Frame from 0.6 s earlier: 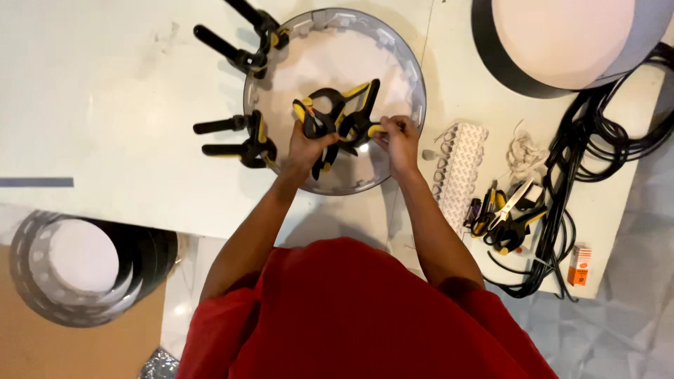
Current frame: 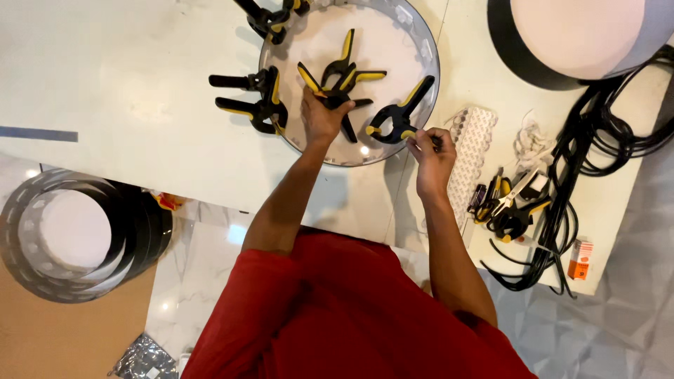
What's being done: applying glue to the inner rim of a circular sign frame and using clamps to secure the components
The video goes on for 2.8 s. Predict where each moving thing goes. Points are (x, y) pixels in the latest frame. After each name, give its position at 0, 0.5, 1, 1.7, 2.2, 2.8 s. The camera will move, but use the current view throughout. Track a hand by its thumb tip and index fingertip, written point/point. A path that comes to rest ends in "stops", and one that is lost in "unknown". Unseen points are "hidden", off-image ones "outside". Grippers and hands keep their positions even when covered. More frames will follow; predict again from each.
black and yellow spring clamp: (400, 119) (372, 141) (353, 177) (340, 160) (322, 157) (316, 154)
left hand: (353, 103)/(305, 87) (377, 162)/(369, 109) (365, 200)/(368, 149) (312, 165)/(315, 163) (306, 157)/(313, 150) (301, 144)/(310, 137)
right hand: (421, 132)/(424, 137) (374, 166)/(384, 155) (334, 225)/(374, 130) (328, 200)/(380, 146) (309, 194)/(351, 151) (304, 191)/(339, 164)

